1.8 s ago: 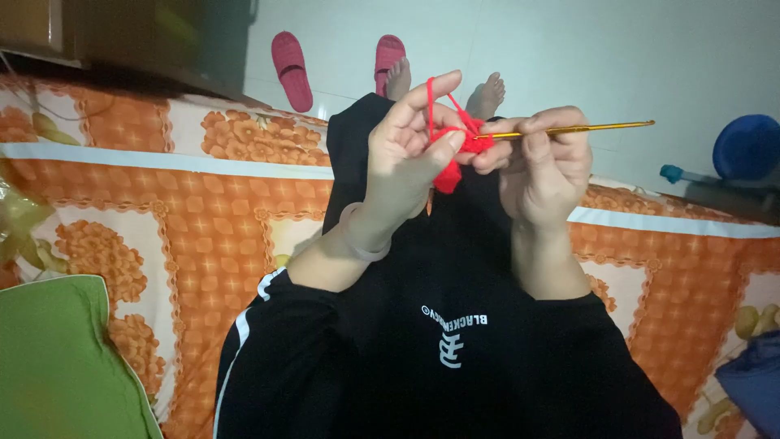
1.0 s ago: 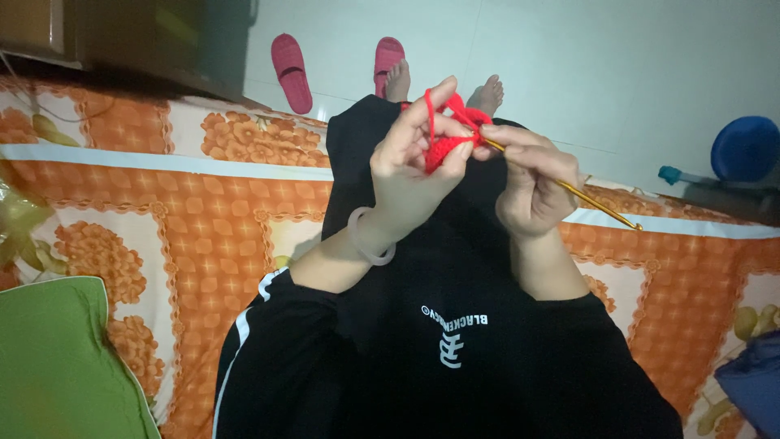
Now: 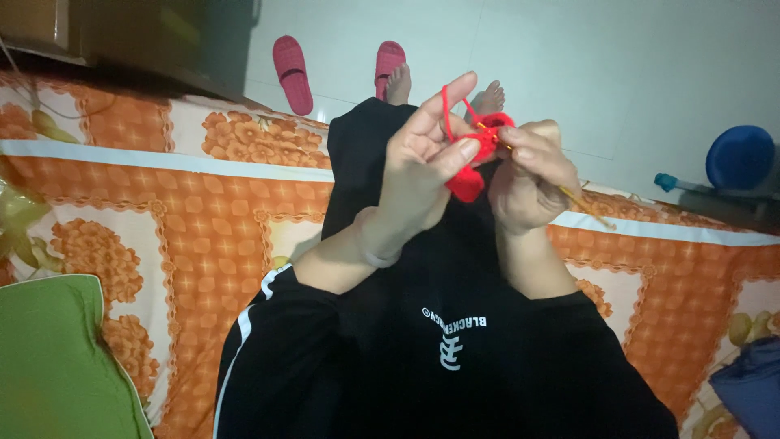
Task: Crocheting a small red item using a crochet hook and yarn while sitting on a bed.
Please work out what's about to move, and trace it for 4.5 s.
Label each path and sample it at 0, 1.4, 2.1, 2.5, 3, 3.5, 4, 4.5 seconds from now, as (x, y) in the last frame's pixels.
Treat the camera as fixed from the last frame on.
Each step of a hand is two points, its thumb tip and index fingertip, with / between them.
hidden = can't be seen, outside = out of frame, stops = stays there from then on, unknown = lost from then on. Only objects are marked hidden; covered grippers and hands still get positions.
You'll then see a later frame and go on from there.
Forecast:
gold crochet hook: (546, 176) (559, 162) (542, 131) (547, 141) (562, 164) (557, 178) (573, 172) (574, 154)
red crochet piece with yarn: (475, 154) (470, 151) (470, 138) (461, 144) (451, 157) (443, 149) (443, 155) (443, 161)
left hand: (477, 144)/(469, 80) (480, 151)/(470, 105) (470, 135)/(462, 91) (475, 144)/(462, 94) (468, 152)/(471, 102) (469, 157)/(472, 106) (462, 166)/(479, 125) (460, 164)/(483, 129)
right hand: (522, 160)/(516, 155) (525, 146)/(518, 144) (519, 129)/(515, 121) (513, 135)/(510, 131) (526, 148)/(517, 154) (515, 156)/(502, 164) (524, 157)/(508, 164) (527, 152)/(514, 158)

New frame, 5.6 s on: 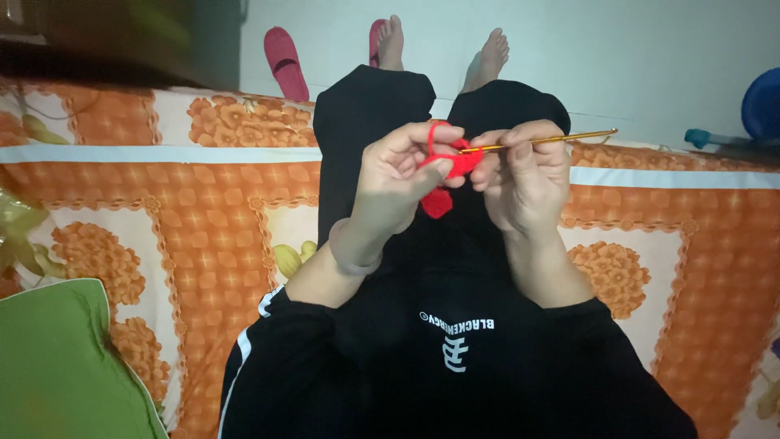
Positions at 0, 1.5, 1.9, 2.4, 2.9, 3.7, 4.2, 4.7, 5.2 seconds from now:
gold crochet hook: (537, 141) (525, 211) (491, 211) (503, 209) (493, 219) (502, 206) (507, 221) (516, 176) (508, 174)
red crochet piece with yarn: (451, 167) (443, 163) (446, 170) (431, 161) (440, 185) (435, 186) (415, 178) (424, 193) (450, 196)
left hand: (454, 161)/(458, 127) (446, 170)/(441, 130) (453, 170)/(443, 129) (436, 156)/(435, 130) (440, 175)/(437, 139) (432, 177)/(424, 136) (432, 181)/(430, 145) (444, 190)/(448, 169) (444, 184)/(448, 149)
right hand: (521, 141)/(509, 144) (506, 186)/(479, 187) (462, 185)/(455, 188) (472, 181)/(458, 182) (473, 210)/(459, 203) (481, 189)/(469, 187) (474, 197)/(462, 198) (492, 173)/(482, 177) (508, 174)/(493, 177)

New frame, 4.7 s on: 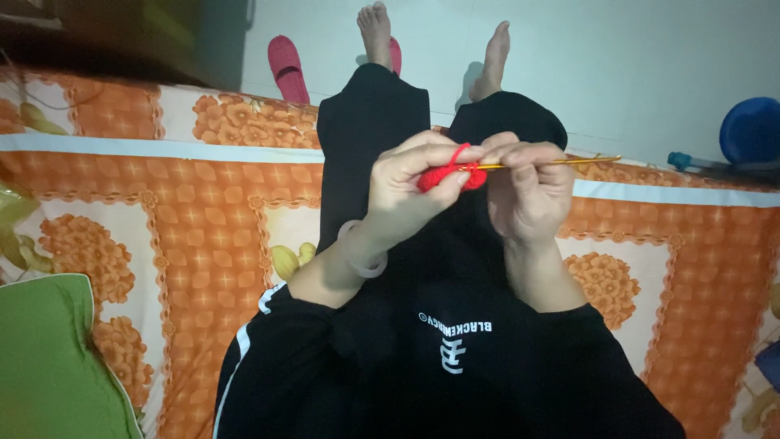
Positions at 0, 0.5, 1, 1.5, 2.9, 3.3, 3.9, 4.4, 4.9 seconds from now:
gold crochet hook: (541, 163) (533, 162) (567, 152) (562, 134) (535, 169) (541, 166) (531, 144) (547, 166) (562, 172)
red crochet piece with yarn: (452, 177) (474, 183) (496, 217) (490, 184) (480, 182) (466, 164) (469, 171) (454, 167) (445, 168)
left hand: (471, 175)/(478, 153) (470, 171)/(473, 136) (456, 201)/(453, 199) (440, 186)/(461, 186) (476, 155)/(435, 80) (473, 150)/(438, 99) (472, 155)/(439, 78) (470, 158)/(442, 77) (458, 168)/(461, 91)
right hand: (516, 161)/(506, 165) (533, 162)/(517, 165) (554, 162)/(552, 169) (546, 142)/(539, 146) (512, 158)/(511, 145) (514, 148)/(511, 144) (513, 144)/(505, 142) (514, 159)/(506, 156) (530, 168)/(514, 164)

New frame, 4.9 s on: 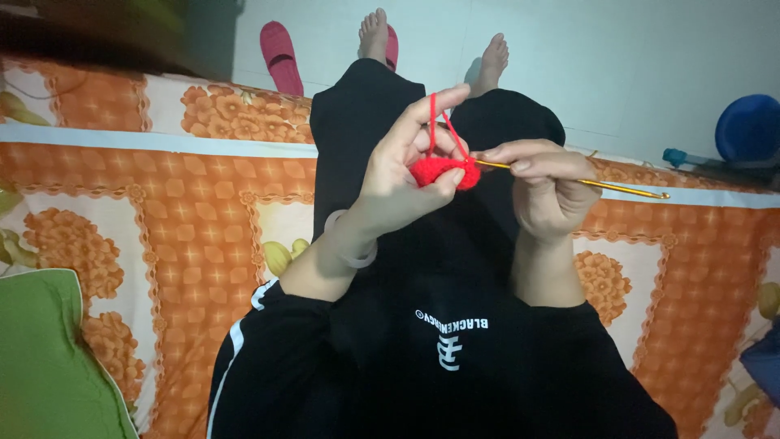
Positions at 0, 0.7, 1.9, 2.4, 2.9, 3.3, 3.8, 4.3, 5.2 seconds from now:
gold crochet hook: (567, 179) (543, 210) (526, 185) (516, 174) (522, 171) (524, 162) (542, 186) (555, 204) (560, 150)
left hand: (459, 173)/(464, 92) (456, 170)/(458, 89) (472, 167)/(451, 91) (469, 165)/(441, 86) (473, 170)/(462, 89) (471, 166)/(461, 95) (462, 167)/(451, 93) (463, 178)/(463, 108) (458, 176)/(473, 118)
right hand: (533, 174)/(516, 169) (522, 202)/(496, 189) (504, 181)/(500, 171) (501, 176)/(499, 162) (504, 172)/(503, 166) (510, 166)/(506, 161) (516, 176)/(510, 172) (525, 187)/(507, 194) (531, 153)/(522, 159)

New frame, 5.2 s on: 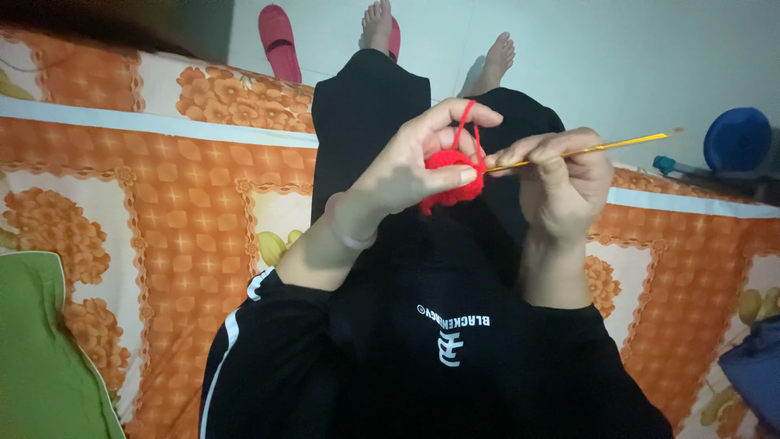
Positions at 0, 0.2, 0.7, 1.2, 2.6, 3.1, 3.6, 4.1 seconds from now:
gold crochet hook: (579, 150) (546, 151) (558, 139) (567, 138) (529, 207) (533, 213) (551, 207) (551, 189)
red crochet piece with yarn: (453, 176) (460, 165) (466, 157) (466, 170) (491, 145) (485, 149) (469, 159) (460, 150)
left hand: (474, 172)/(492, 113) (482, 175)/(492, 114) (482, 160)/(476, 103) (472, 152)/(475, 108) (493, 164)/(469, 107) (487, 160)/(467, 106) (474, 155)/(469, 99) (463, 143)/(465, 102)
right hand: (549, 152)/(539, 157) (524, 151)/(519, 156) (542, 138)/(535, 136) (551, 138)/(542, 136) (499, 201)/(500, 182) (499, 200)/(501, 182) (524, 196)/(512, 187) (533, 176)/(518, 176)

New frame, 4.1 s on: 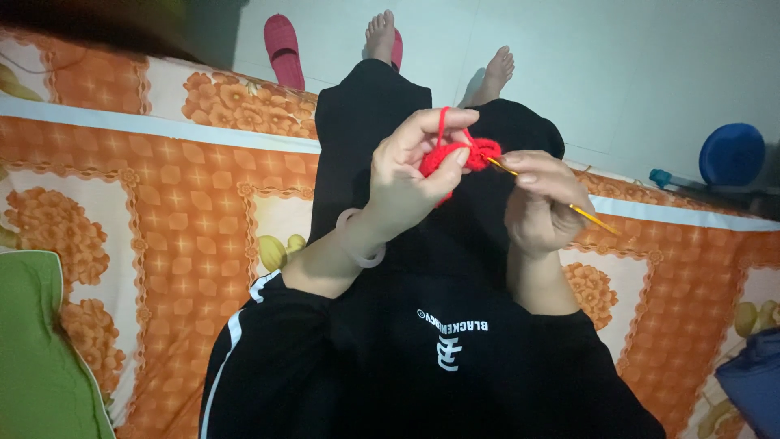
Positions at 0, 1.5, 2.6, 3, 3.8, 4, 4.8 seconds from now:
gold crochet hook: (550, 195) (545, 169) (555, 197) (536, 198) (542, 186) (551, 191) (559, 207)
red crochet piece with yarn: (462, 156) (469, 165) (471, 171) (472, 164) (461, 160) (458, 157) (451, 161)
left hand: (465, 149)/(468, 109) (489, 164)/(487, 122) (497, 164)/(492, 130) (497, 160)/(477, 123) (491, 162)/(479, 112) (482, 161)/(476, 120) (470, 171)/(478, 136)
right hand: (532, 182)/(518, 183) (548, 167)/(531, 157) (525, 179)/(521, 166) (509, 179)/(511, 161) (518, 171)/(513, 162) (525, 173)/(517, 167) (529, 194)/(515, 190)

